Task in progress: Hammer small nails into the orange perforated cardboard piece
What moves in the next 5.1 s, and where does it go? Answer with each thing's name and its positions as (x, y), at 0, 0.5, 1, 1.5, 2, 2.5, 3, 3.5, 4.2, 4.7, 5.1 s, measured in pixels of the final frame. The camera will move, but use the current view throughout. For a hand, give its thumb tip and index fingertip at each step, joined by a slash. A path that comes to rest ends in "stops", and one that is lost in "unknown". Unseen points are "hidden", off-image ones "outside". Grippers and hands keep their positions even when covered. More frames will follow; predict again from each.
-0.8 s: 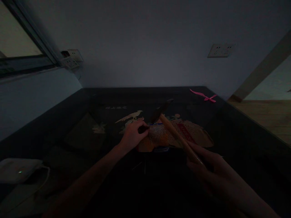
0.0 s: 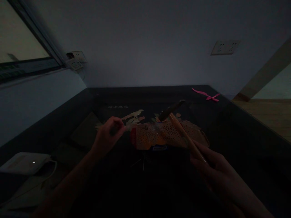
wooden-handled hammer: (182, 131) (185, 133) (184, 134) (184, 134) (185, 134) (185, 134) (176, 128) (171, 134) (172, 135) (173, 133) (174, 131)
small metal nail: (136, 162) (135, 164) (133, 165) (148, 136) (152, 123) (152, 124) (151, 125) hidden hidden (151, 126) (151, 126)
left hand: (124, 126)/(123, 125) (134, 162)/(135, 164) (128, 164)/(131, 166) (141, 135)/(143, 136) (150, 123)/(155, 119) (150, 127)/(155, 121) (150, 127)/(151, 126) stops
right hand: (189, 155)/(184, 141) (192, 157)/(187, 142) (192, 158)/(187, 144) (193, 157)/(186, 143) (191, 155)/(186, 142) (191, 155)/(186, 142) (188, 155)/(180, 136) (184, 156)/(176, 139) (185, 160)/(176, 141) (185, 158)/(175, 139) (185, 157)/(176, 137)

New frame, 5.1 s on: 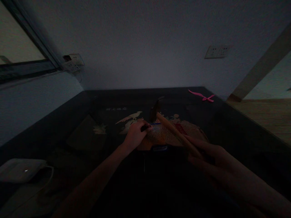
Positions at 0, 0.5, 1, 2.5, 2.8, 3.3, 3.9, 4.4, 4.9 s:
wooden-handled hammer: (174, 131) (173, 136) (176, 133) (181, 132) (187, 132) stops
small metal nail: hidden hidden hidden hidden hidden hidden (136, 161) (141, 143) (148, 121)
left hand: (150, 129)/(151, 128) (150, 128)/(151, 128) (150, 128)/(151, 128) (150, 128)/(151, 128) (149, 125)/(149, 117) (143, 165)/(140, 168) (128, 166)/(131, 167) (143, 166)/(146, 168) (148, 123)/(147, 115)
right hand: (186, 155)/(177, 137) (187, 157)/(177, 140) (187, 158)/(178, 140) (189, 156)/(182, 140) (193, 153)/(187, 140) stops

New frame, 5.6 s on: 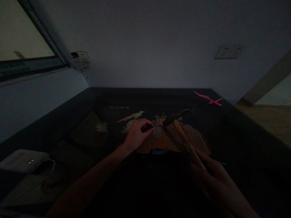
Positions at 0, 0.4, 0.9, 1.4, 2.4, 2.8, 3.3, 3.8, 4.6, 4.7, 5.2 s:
wooden-handled hammer: (186, 138) (182, 131) (176, 138) (178, 133) (176, 137) (177, 135) (176, 137) (176, 138) (179, 136) (178, 136) (176, 140)
right hand: (191, 161)/(185, 147) (194, 161)/(185, 141) (192, 165)/(183, 145) (192, 163)/(184, 143) (188, 165)/(180, 145) (189, 165)/(183, 144) (189, 166)/(181, 145) (191, 168)/(184, 147) (189, 165)/(182, 145) (189, 166)/(182, 146) (188, 167)/(180, 148)

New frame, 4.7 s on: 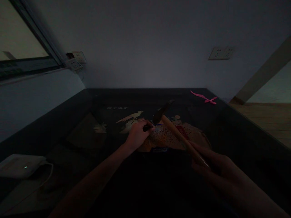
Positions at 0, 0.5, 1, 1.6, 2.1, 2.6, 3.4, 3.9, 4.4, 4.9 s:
wooden-handled hammer: (178, 133) (176, 137) (178, 134) (187, 130) (189, 131) (189, 132) (189, 131) (189, 131) (183, 135) (184, 133)
left hand: (153, 129)/(153, 128) (153, 129)/(153, 128) (153, 129)/(153, 128) (156, 132)/(155, 128) (156, 160)/(160, 156) (143, 165)/(146, 165) (152, 188)/(158, 188) (156, 124)/(156, 124) (156, 127)/(156, 126) (156, 127)/(156, 127)
right hand: (190, 160)/(182, 143) (189, 162)/(180, 144) (189, 161)/(180, 143) (193, 153)/(187, 139) (195, 153)/(189, 139) (195, 155)/(189, 141) (195, 154)/(190, 141) (195, 154)/(189, 140) (189, 155)/(185, 141) (196, 161)/(188, 142)

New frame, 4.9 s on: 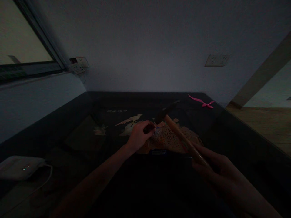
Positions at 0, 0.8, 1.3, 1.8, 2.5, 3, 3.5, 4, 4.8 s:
wooden-handled hammer: (181, 134) (178, 138) (182, 133) (178, 137) (178, 136) (178, 137) (181, 134) (179, 136) (178, 140)

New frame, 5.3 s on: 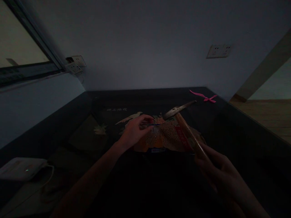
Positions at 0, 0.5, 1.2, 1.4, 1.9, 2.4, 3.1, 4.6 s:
wooden-handled hammer: (189, 133) (188, 133) (188, 133) (188, 133) (188, 133) (187, 134) (185, 134) (182, 132)
small metal nail: hidden hidden hidden hidden hidden (160, 150) (157, 125) (157, 127)
left hand: (153, 126)/(154, 121) (149, 170)/(152, 172) (147, 165)/(150, 165) (148, 165)/(149, 167) (145, 168)/(149, 167) (156, 149)/(158, 151) (157, 127)/(156, 126) (156, 129)/(156, 128)
right hand: (194, 155)/(190, 141) (196, 158)/(190, 145) (194, 159)/(190, 144) (194, 158)/(190, 144) (194, 158)/(190, 144) (194, 158)/(189, 143) (192, 156)/(188, 143) (197, 163)/(189, 143)

